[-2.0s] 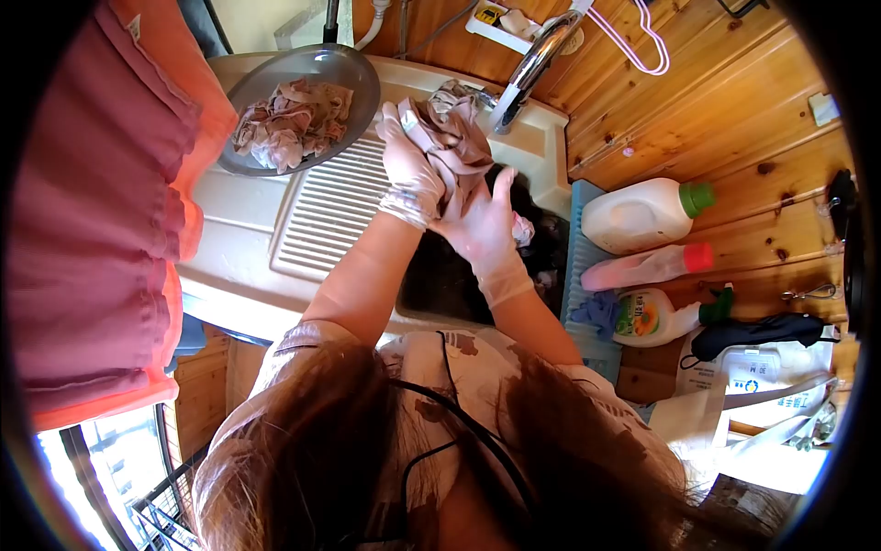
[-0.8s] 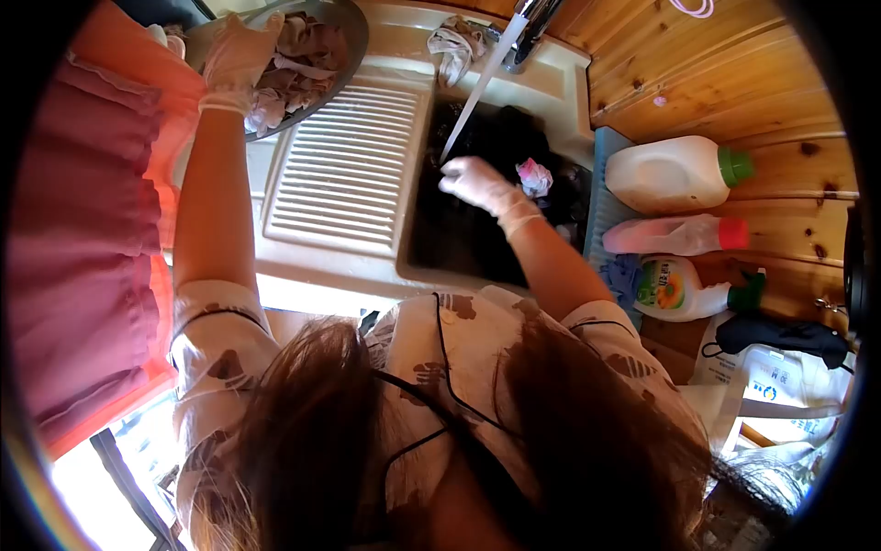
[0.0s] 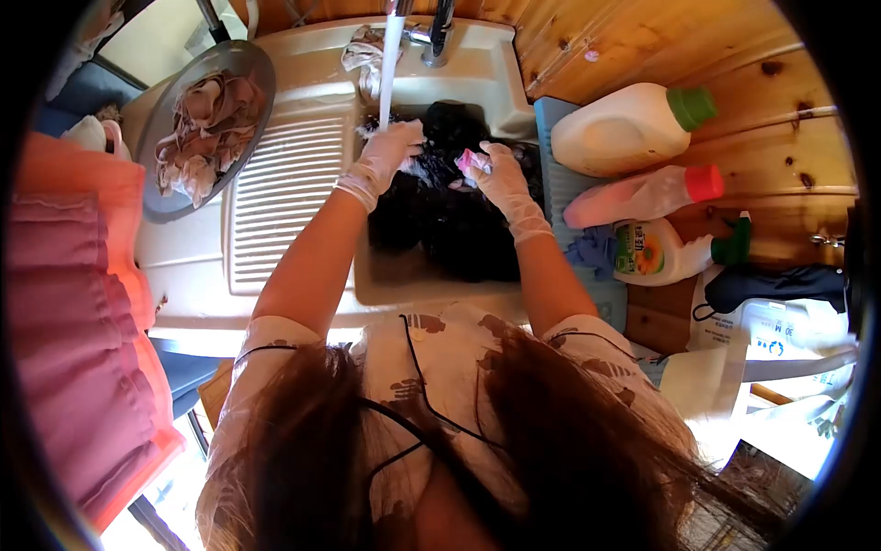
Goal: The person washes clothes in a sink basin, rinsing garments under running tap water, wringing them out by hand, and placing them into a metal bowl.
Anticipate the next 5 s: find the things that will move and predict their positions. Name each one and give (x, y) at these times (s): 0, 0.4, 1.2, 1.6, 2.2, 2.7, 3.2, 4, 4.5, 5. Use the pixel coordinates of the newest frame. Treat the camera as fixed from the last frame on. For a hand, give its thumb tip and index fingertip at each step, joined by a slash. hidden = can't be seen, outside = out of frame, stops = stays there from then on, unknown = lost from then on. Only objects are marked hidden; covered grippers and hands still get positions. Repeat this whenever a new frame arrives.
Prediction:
gray-beige garment: hidden (515, 158) (515, 158) (514, 158) (433, 130) (368, 128) (393, 137) (398, 134) (382, 124) (385, 112)
pale pink garment: (474, 165) (435, 211) (417, 213) (422, 226) stops
black clothes: (447, 193) (447, 178) (456, 167) (438, 159) (431, 250) stops
left hand: (418, 130)/(421, 130) (436, 206)/(411, 186) (433, 166)/(434, 141) (418, 218)/(406, 201) (432, 163)/(408, 129) (352, 139)/(340, 124) (336, 94)/(340, 101) (401, 86)/(403, 81) (342, 98)/(330, 93) (313, 88)/(318, 82)
right hand: (470, 159)/(481, 144) (430, 221)/(429, 214) (409, 224)/(411, 208) (500, 173)/(516, 159) (432, 134)/(433, 124) (387, 75)/(392, 77) (419, 116)/(416, 109) (410, 157)/(417, 145) (399, 70)/(393, 56) (396, 89)/(394, 70)

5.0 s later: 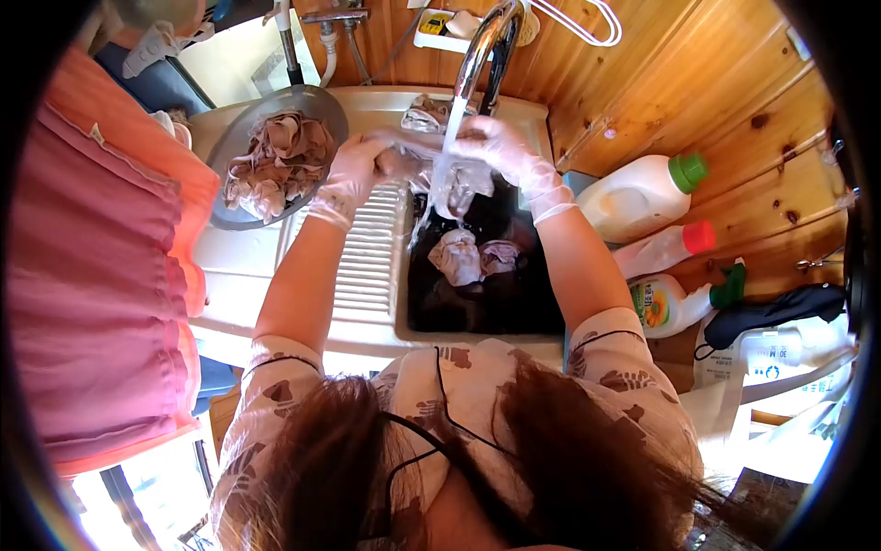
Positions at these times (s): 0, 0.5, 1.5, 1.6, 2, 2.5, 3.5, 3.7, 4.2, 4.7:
gray-beige garment: (447, 172) (441, 184) (419, 198) (444, 217) (446, 214) (416, 197) (412, 203) (413, 188) (427, 151) (446, 145)
left hand: (385, 143)/(389, 139) (421, 170)/(422, 156) (415, 188)/(434, 183) (429, 187)/(446, 182) (432, 186)/(442, 184) (414, 176)/(434, 173) (399, 195)/(404, 198) (400, 208)/(401, 216) (430, 188)/(411, 165) (463, 176)/(445, 157)
right hand: (455, 155)/(454, 138) (467, 199)/(459, 178) (417, 198)/(424, 197) (424, 182)/(432, 185) (431, 175)/(437, 177) (422, 206)/(409, 196) (425, 176)/(436, 164) (427, 165)/(418, 148) (440, 150)/(436, 135) (455, 132)/(452, 118)

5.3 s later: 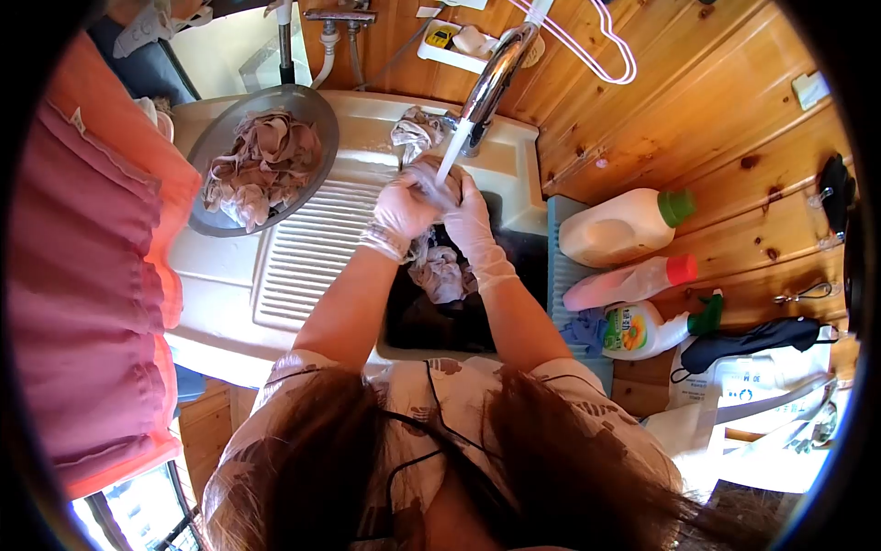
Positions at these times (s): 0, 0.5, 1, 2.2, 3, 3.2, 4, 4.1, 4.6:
gray-beige garment: (434, 186) (433, 193) (468, 223) (235, 150) (221, 182) stops
pale pink garment: (439, 274) (439, 274) hidden (437, 273) (422, 210) (415, 196) (427, 192) (428, 196) (442, 213)
left hand: (428, 187)/(434, 173) (461, 206)/(456, 191) (475, 211)/(494, 208) (269, 176)/(237, 144) (390, 204)/(390, 205) (367, 178)/(378, 181) (420, 200)/(414, 152) (415, 197)/(413, 160) (419, 211)/(406, 197)
right hand: (426, 207)/(445, 169) (450, 175)/(434, 159) (502, 189)/(468, 173) (456, 273)/(466, 263) (463, 163)/(460, 154) (478, 170)/(475, 165) (458, 179)/(448, 179) (467, 166)/(456, 169) (451, 170)/(447, 165)

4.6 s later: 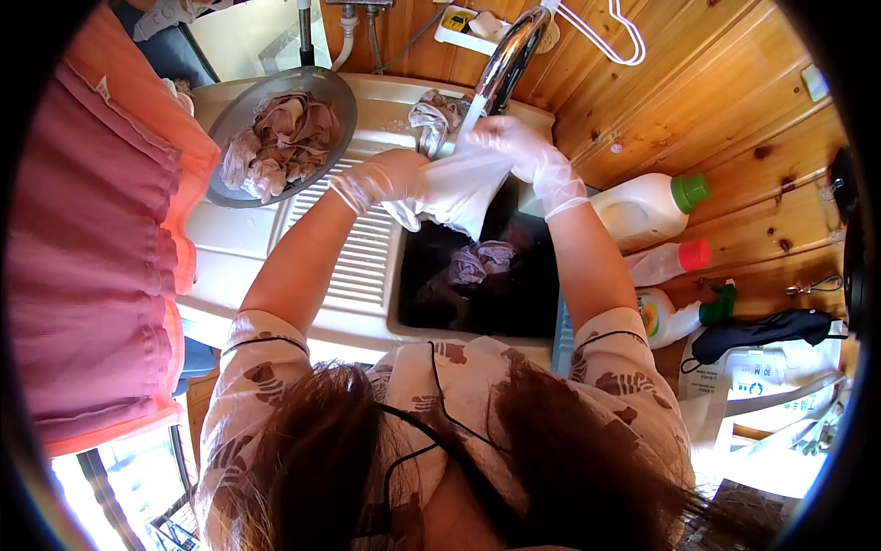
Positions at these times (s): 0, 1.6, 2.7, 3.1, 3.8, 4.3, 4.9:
pale pink garment: (456, 189) (426, 184) (432, 166) (439, 177) (441, 160) (460, 176) (458, 198)
left hand: (433, 186)/(421, 172) (404, 173)/(421, 178) (400, 193)/(403, 203) (400, 187)/(403, 198) (428, 167)/(420, 153) (449, 181)/(481, 210) (430, 154)/(466, 163)
right hand: (466, 147)/(462, 142) (419, 192)/(423, 187) (439, 160)/(429, 140) (454, 142)/(458, 136) (457, 130)/(441, 117) (482, 121)/(479, 113) (466, 176)/(469, 161)

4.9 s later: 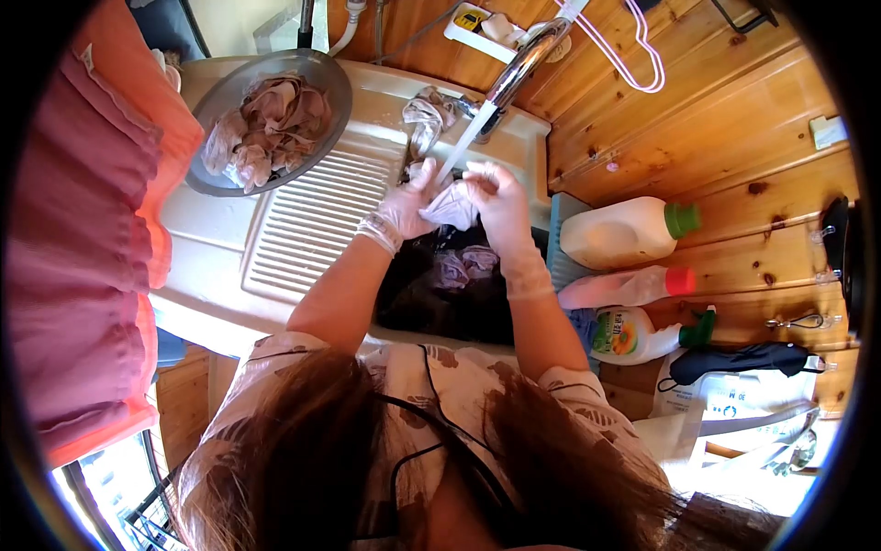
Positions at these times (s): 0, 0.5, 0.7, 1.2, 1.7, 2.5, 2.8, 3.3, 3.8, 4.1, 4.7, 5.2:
pale pink garment: (452, 204) (474, 218) (509, 219) (458, 248) (408, 197) (243, 121) stops
lavender garment: (465, 266) (465, 266) (465, 266) (465, 266) (465, 266) (457, 210) (480, 161) (443, 176) (430, 193) (431, 214) (432, 204) (463, 186)
left hand: (429, 156)/(463, 168) (474, 206)/(498, 203) (511, 221)/(529, 228) (476, 273)/(472, 276) (417, 229)/(422, 213) (454, 202)/(450, 183) (406, 180)/(387, 171) (400, 107)/(427, 122) (396, 163)/(396, 177) (411, 173)/(431, 173) (425, 176)/(433, 184) (419, 162)/(452, 173)
right hand: (463, 183)/(468, 168) (530, 202)/(479, 173) (530, 209)/(525, 187) (454, 222)/(455, 231) (468, 193)/(437, 183) (473, 151)/(465, 146) (561, 118)/(546, 116) (477, 191)/(479, 154) (477, 193)/(467, 171) (428, 205)/(429, 190) (444, 169)/(444, 176) (451, 173)/(451, 173)

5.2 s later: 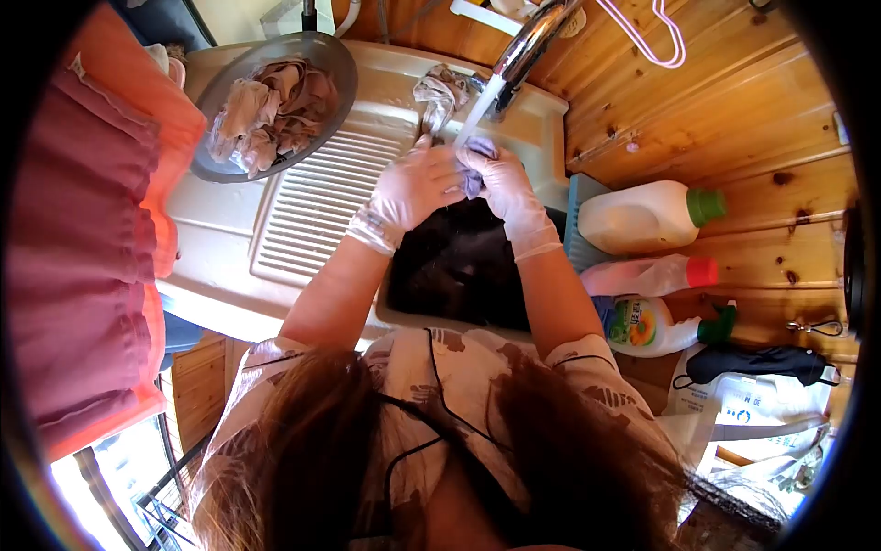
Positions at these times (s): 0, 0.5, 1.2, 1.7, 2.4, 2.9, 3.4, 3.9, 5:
lavender garment: (474, 165) (446, 165) (421, 168) (420, 176) (445, 199) (436, 145) (465, 122) (455, 137) (509, 191)
left hand: (426, 141)/(462, 152) (401, 186)/(420, 197) (460, 160)/(463, 160) (412, 148)/(419, 156) (441, 185)/(451, 190) (410, 182)/(411, 185) (471, 163)/(443, 119) (448, 104)/(455, 100) (512, 186)/(543, 199)
right hand: (461, 152)/(461, 151) (447, 128)/(439, 128) (413, 187)/(421, 164) (403, 189)/(412, 176) (430, 148)/(448, 150) (454, 95)/(452, 98) (470, 109)/(461, 85) (448, 187)/(483, 119) (560, 180)/(521, 143)

